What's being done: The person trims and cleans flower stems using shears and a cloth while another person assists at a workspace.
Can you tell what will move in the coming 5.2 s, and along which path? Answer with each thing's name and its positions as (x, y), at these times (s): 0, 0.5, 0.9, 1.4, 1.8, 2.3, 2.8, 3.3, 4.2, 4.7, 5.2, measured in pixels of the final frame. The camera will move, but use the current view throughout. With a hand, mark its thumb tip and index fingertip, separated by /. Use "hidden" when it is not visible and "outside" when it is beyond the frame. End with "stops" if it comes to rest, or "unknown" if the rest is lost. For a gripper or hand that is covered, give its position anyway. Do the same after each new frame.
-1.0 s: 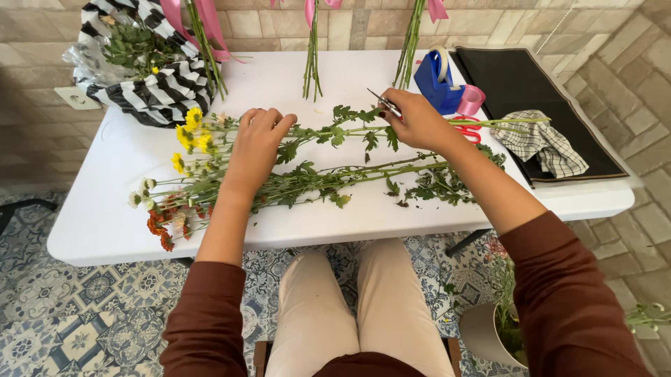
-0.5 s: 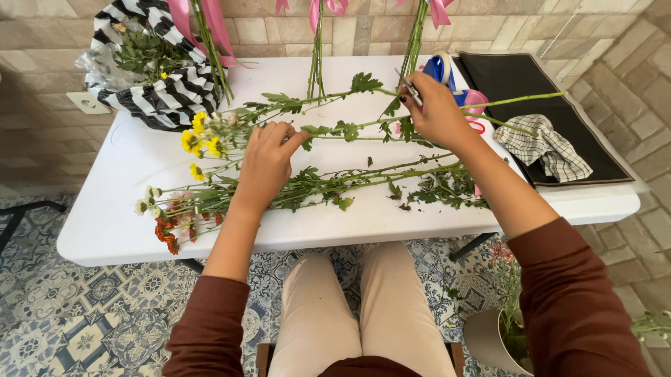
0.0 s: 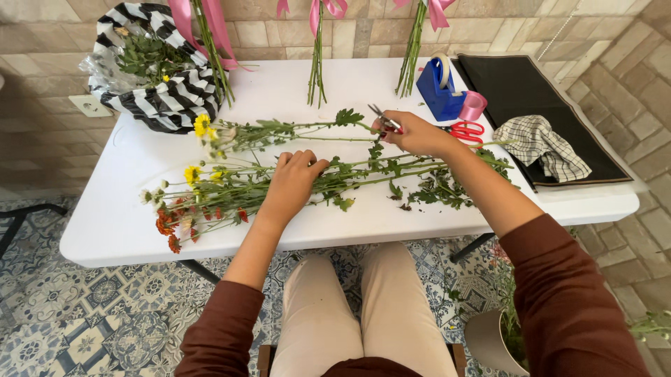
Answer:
red-handled pruning shears: (386, 120) (446, 94) (479, 159) (551, 194) (425, 226) (420, 226) (423, 220) (478, 205) (448, 220) (435, 225) (453, 235)
white chrysanthemum stem: (351, 124) (353, 68) (382, 155) (401, 170) (402, 183) (405, 189) (408, 186) (450, 167) (431, 178) (417, 184) (428, 184)
yellow chrysanthemum stem: (315, 137) (329, 139) stops
left hand: (311, 173)/(322, 170) (328, 155)/(320, 126) (357, 153)/(364, 152) (379, 166)/(383, 170) (387, 179)/(391, 184) (392, 185)/(397, 188) (399, 179)/(404, 182) (445, 163)/(445, 163) (409, 171)/(396, 158) (409, 184)/(395, 185) (395, 181)/(383, 180)
right hand: (385, 133)/(378, 131) (428, 107)/(421, 97) (465, 167)/(458, 148) (558, 185)/(539, 167) (434, 215)/(408, 220) (432, 210)/(405, 226) (437, 202)/(409, 224) (505, 186)/(466, 206) (462, 208)/(430, 218) (451, 213)/(417, 222) (473, 225)/(435, 229)

